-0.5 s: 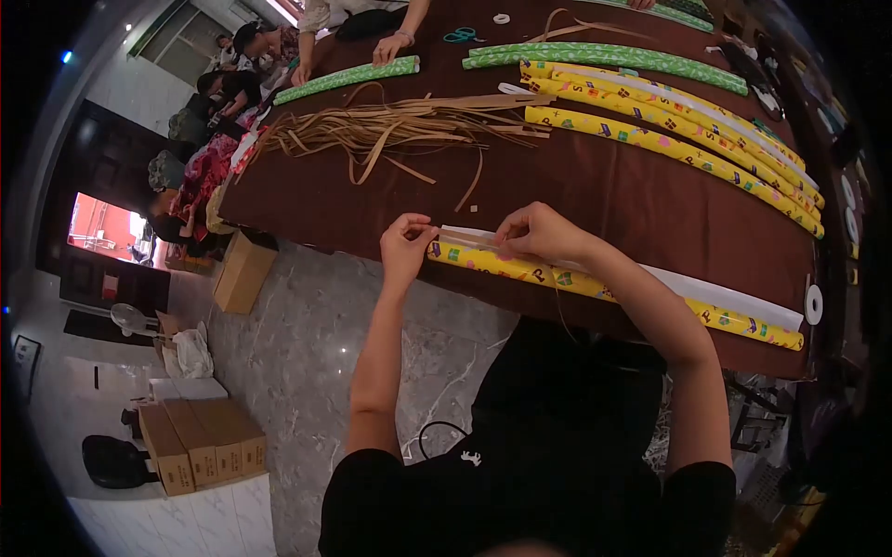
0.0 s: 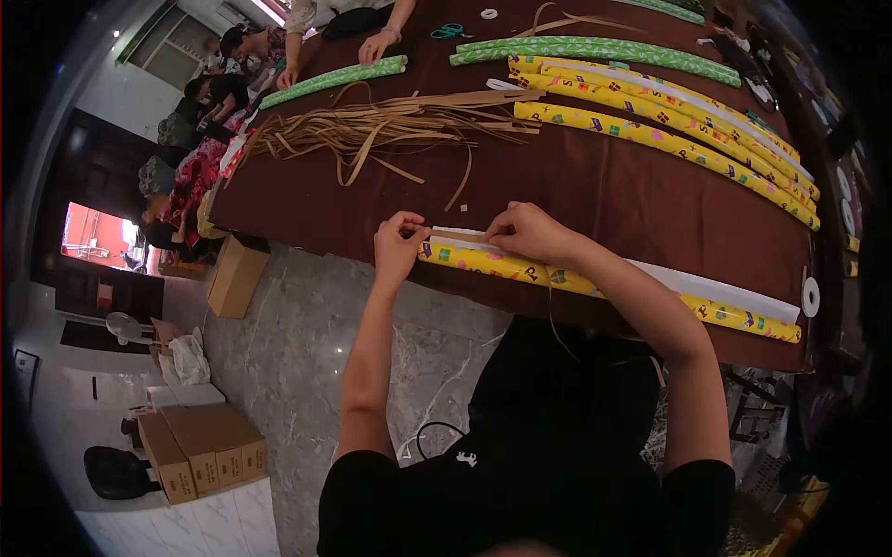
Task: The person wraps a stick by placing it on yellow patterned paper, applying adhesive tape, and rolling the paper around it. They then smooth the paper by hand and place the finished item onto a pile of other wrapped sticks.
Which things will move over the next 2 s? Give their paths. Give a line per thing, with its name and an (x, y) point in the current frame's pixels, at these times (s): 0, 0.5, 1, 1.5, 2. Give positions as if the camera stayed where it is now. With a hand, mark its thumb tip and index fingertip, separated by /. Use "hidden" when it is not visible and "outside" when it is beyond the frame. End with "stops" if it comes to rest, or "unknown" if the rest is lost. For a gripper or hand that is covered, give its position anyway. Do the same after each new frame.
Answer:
left hand: (424, 230)/(418, 222) (426, 230)/(418, 225) (426, 229)/(419, 223) (475, 254)/(475, 245) (489, 259)/(485, 245)

